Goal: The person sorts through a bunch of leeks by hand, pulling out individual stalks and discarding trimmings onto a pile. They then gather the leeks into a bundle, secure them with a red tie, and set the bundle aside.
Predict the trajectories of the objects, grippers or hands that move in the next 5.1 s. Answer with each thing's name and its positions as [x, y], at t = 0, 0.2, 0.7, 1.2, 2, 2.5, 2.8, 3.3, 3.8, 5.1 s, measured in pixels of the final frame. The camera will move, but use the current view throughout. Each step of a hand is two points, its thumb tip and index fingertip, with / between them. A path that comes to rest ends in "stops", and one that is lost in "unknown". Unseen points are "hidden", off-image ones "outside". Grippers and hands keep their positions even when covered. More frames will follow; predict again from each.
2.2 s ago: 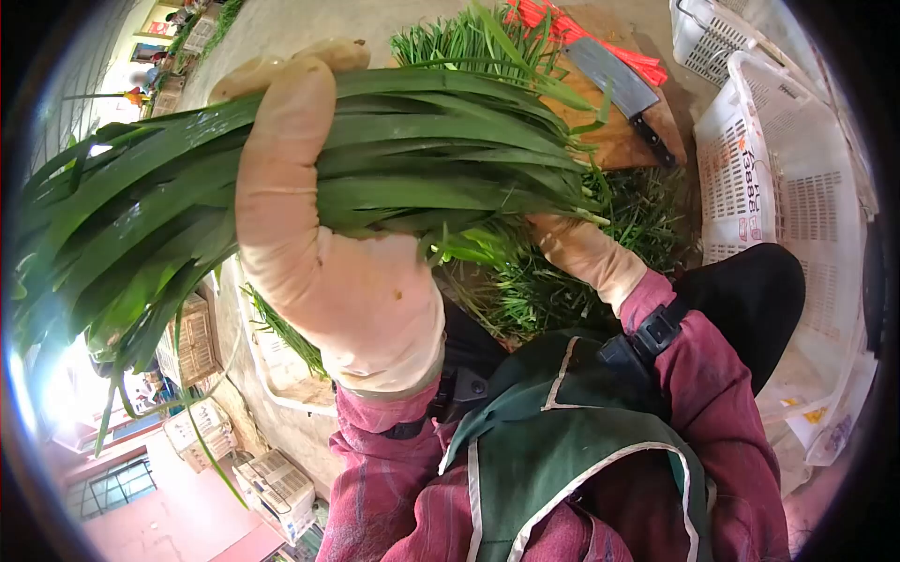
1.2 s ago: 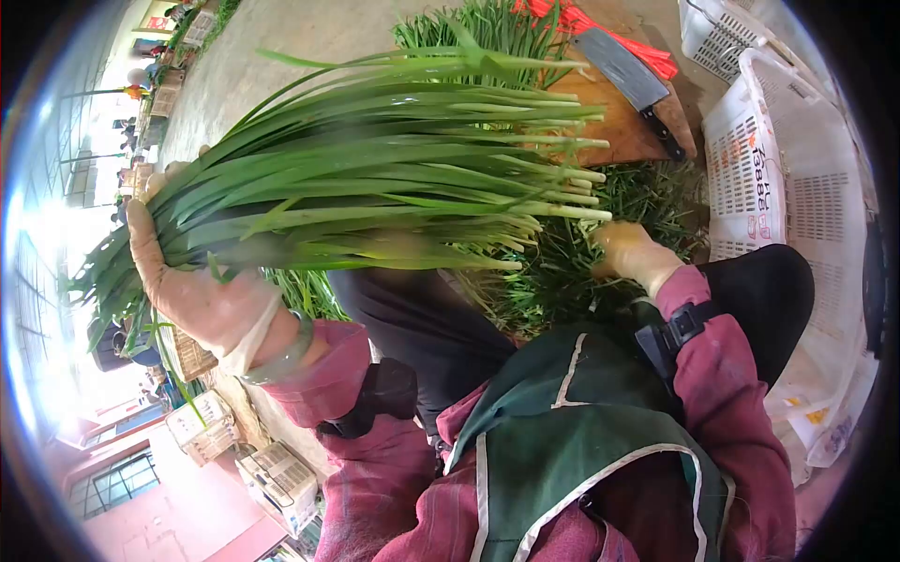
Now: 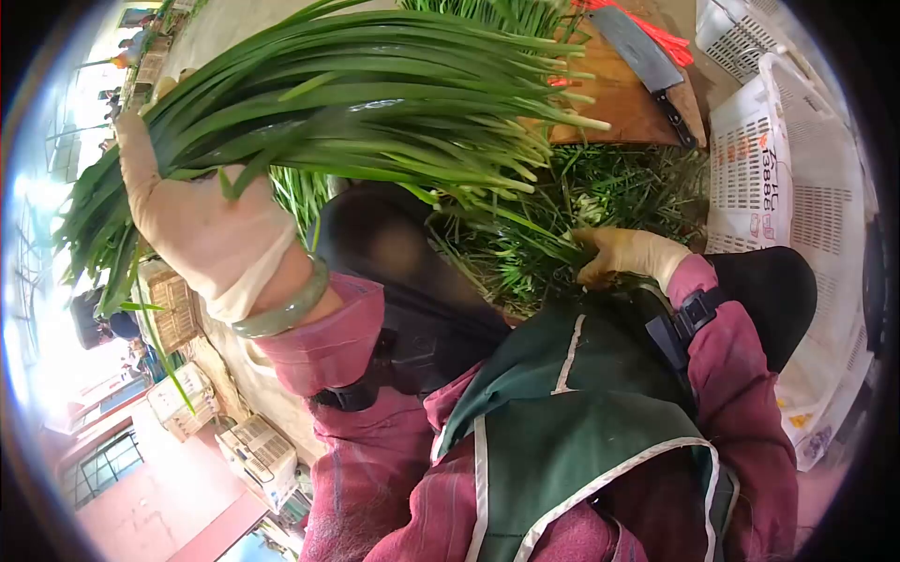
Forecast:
bunch of green leeks: [330, 112] [338, 113] [359, 104] [367, 140] [222, 304] [253, 273] [254, 230] [272, 190] [310, 193] [322, 195]
left hand: [122, 134]/[156, 95] [134, 139]/[168, 85] [147, 121]/[182, 81] unknown
right hand: [582, 280]/[574, 261] [607, 273]/[594, 252] [663, 87]/[646, 88] [622, 191]/[550, 192] [634, 193]/[633, 201] [566, 226]/[553, 222] [612, 250]/[605, 228] [542, 173]/[526, 165] [576, 174]/[539, 149] [608, 222]/[537, 164]

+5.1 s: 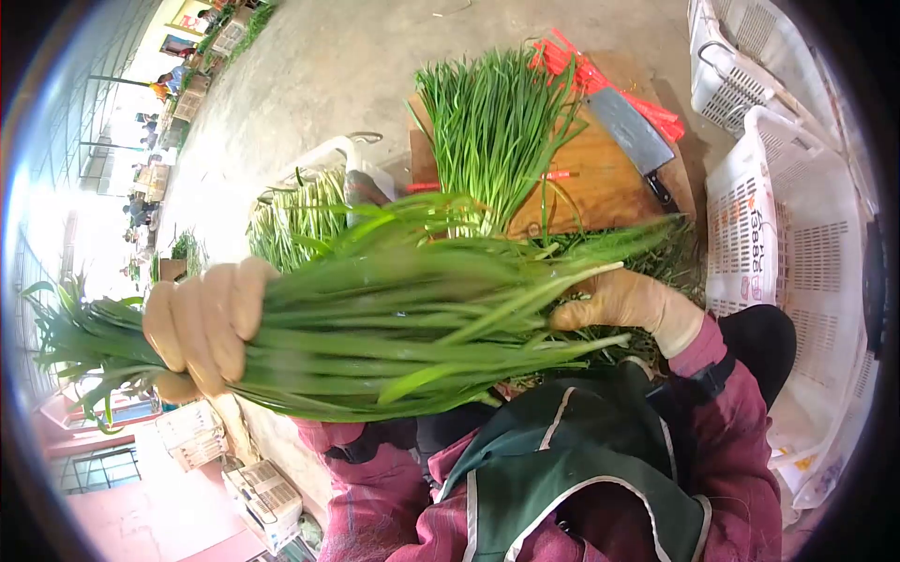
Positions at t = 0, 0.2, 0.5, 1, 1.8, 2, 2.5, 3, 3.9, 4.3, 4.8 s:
bunch of green leeks: [359, 323] [377, 321] [406, 262] [408, 262] [407, 261] [409, 263] [354, 262] [386, 260] [380, 264] [411, 264] [415, 263]
left hand: [163, 397]/[178, 368] [219, 423]/[228, 370] [288, 171]/[321, 163] [258, 194]/[283, 183] [333, 248]/[328, 238] [332, 236]/[328, 234] [154, 247]/[175, 246] [207, 229]/[225, 222] [200, 251]/[218, 256] [217, 244]/[238, 253] [266, 210]/[288, 212]
right hand: [556, 329]/[513, 279] [529, 352]/[503, 299] [550, 295]/[532, 279] [582, 294]/[556, 289] [566, 277]/[563, 260] [572, 271]/[570, 258] [627, 326]/[622, 321] [558, 268]/[549, 260] [548, 283]/[523, 259] [550, 296]/[537, 260] [564, 305]/[543, 266]

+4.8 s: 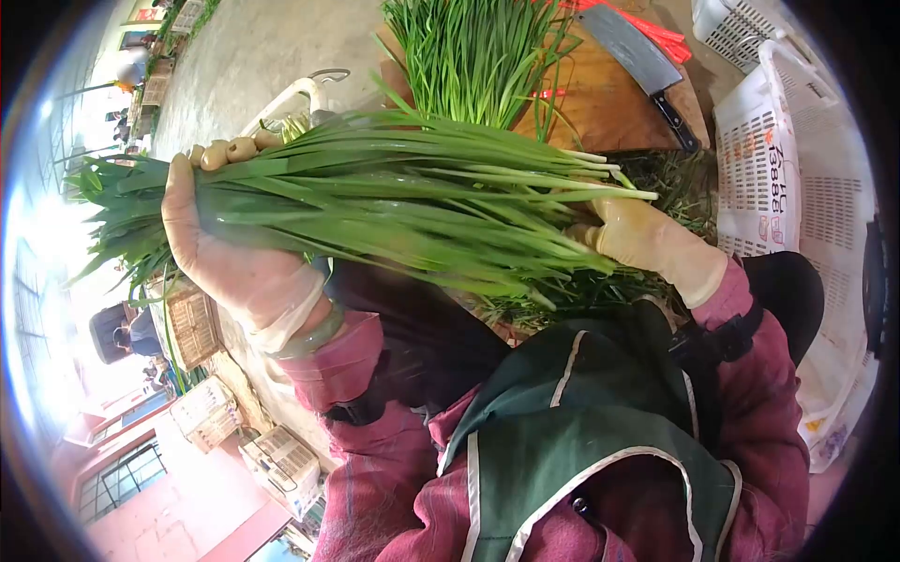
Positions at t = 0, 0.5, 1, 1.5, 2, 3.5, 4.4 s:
bunch of green leeks: [373, 200] [320, 173] [363, 162] [375, 147] [321, 147] [342, 143] [333, 154]
left hand: [175, 170]/[200, 165] [139, 211]/[157, 190] [165, 165]/[185, 144] [158, 147]/[183, 119] [188, 120]/[195, 61] [220, 130]/[243, 100] [273, 141]/[211, 119]
right hand: [571, 239]/[544, 194] [551, 235]/[534, 193] [571, 216]/[555, 176] [620, 163]/[602, 123] [580, 251]/[567, 229] [516, 240]/[497, 229] [580, 279]/[573, 257]

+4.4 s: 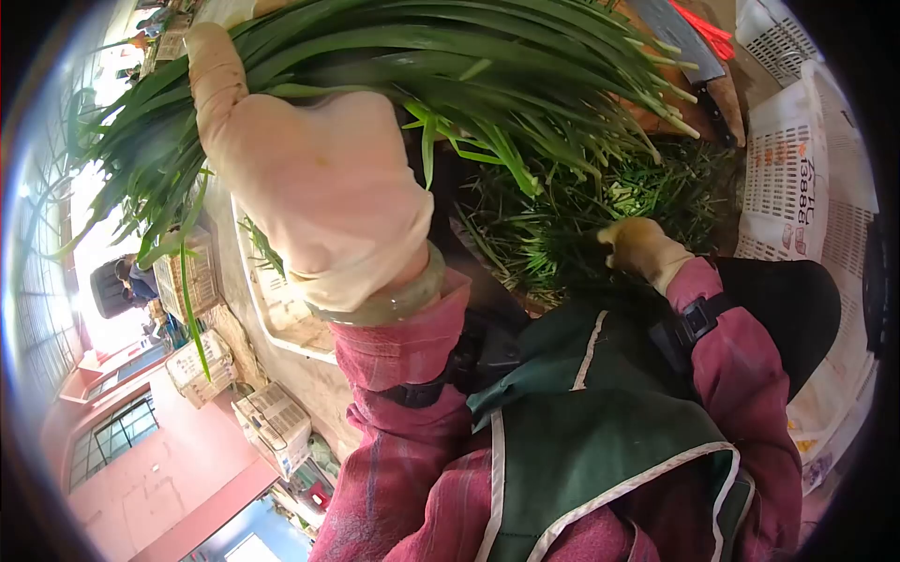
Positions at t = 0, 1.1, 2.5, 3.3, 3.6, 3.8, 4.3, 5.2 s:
bunch of green leeks: [387, 63] [400, 50] [286, 233] [433, 462] [636, 338] [717, 249] [292, 205] [329, 173]
left hand: [320, 36]/[245, 15] [256, 26]/[221, 17] [48, 335]/[53, 314] unknown
right hand: [608, 255]/[601, 232] [603, 233]/[605, 232] [663, 213]/[661, 194] [629, 222]/[602, 148] [650, 180]/[611, 168] [679, 139]/[639, 136] [646, 226]/[648, 207] [670, 255]/[672, 243]

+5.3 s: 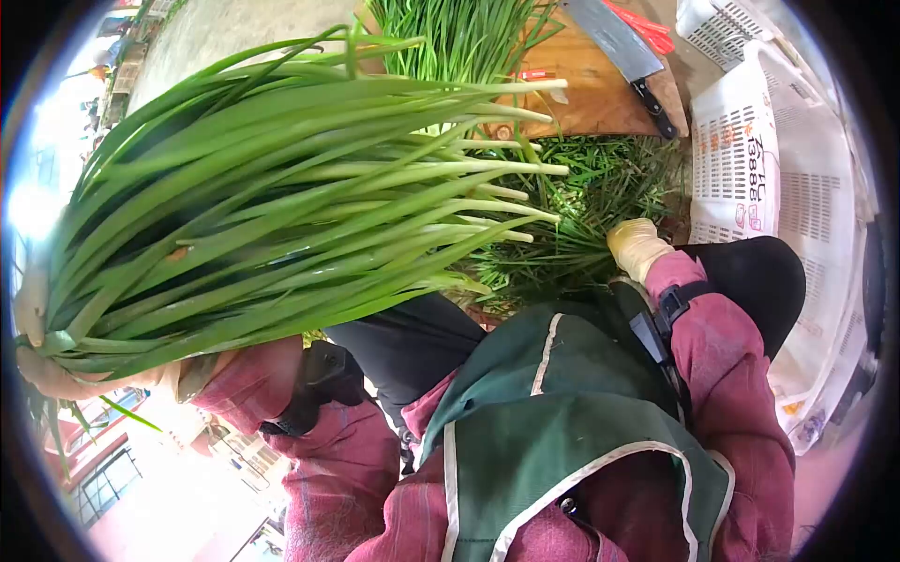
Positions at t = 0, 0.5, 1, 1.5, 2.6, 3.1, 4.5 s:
bunch of green leeks: [260, 211] [271, 203] [265, 141] [687, 146] [595, 128] [579, 119] [292, 157]
single leek stalk: hidden hidden [664, 165] [733, 327] hidden hidden [426, 41]
left hand: [192, 414]/[198, 388] [151, 358]/[167, 340] [72, 172]/[109, 138] [687, 199]/[700, 142] [610, 229]/[593, 142] [606, 203]/[587, 131] [345, 161]/[350, 152]
right hand: [625, 252]/[621, 247] [601, 244]/[599, 233] [746, 189]/[736, 181] [823, 236]/[804, 194] [705, 236]/[663, 186] [720, 156]/[709, 160] [440, 71]/[442, 69]

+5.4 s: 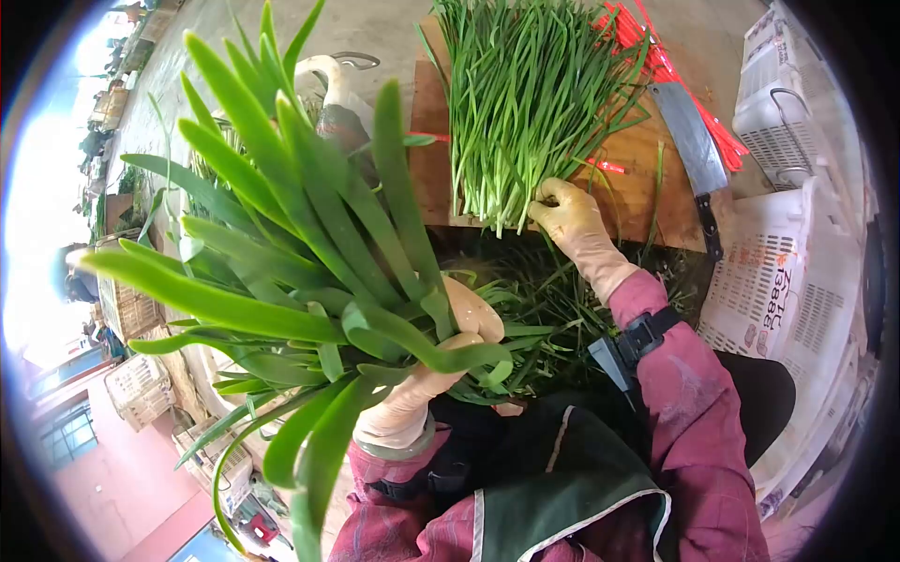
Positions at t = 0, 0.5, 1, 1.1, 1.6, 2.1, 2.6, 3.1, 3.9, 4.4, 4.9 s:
bunch of green leeks: [373, 302] [386, 304] [385, 302] [380, 301] [375, 364] outside hidden hidden outside outside [698, 512]
left hand: [484, 362]/[473, 319] [487, 349]/[473, 311] [494, 345]/[479, 314] [492, 347]/[477, 316] [399, 386]/[391, 354] unknown
right hand: [530, 207]/[539, 206] [580, 299]/[587, 289] [544, 210]/[549, 213] [545, 209]/[548, 211] [614, 305]/[613, 301] [561, 408]/[557, 379] [742, 475]/[720, 449] [707, 429]/[694, 419] unknown

